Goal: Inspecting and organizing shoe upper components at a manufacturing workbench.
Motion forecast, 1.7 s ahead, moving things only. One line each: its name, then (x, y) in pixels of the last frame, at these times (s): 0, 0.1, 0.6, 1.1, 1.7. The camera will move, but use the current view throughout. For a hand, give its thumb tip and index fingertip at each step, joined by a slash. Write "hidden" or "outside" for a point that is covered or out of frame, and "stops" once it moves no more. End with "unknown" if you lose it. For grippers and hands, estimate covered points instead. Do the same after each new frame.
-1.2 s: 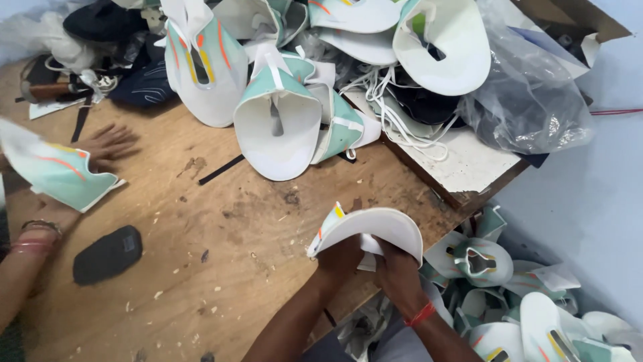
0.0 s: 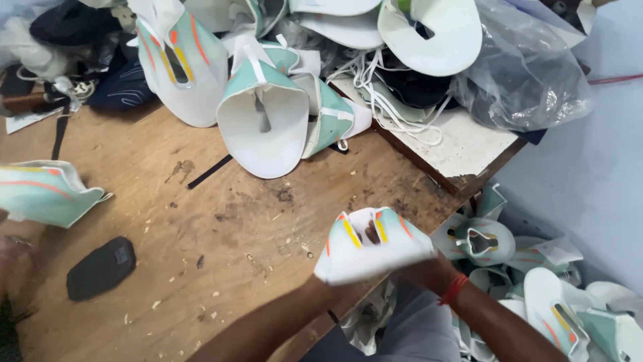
white and mint shoe upper with orange and yellow stripes: (373, 249) (382, 263) (372, 236) (375, 228) (335, 233)
left hand: (390, 236)/(386, 241) (394, 243)/(392, 246) (378, 236)/(389, 232) (382, 232)/(383, 209) (348, 229)/(344, 208)
right hand: (389, 252)/(373, 231) (385, 255)/(376, 229) (382, 245)/(375, 221) (353, 245)/(350, 221) (354, 242)/(351, 224)

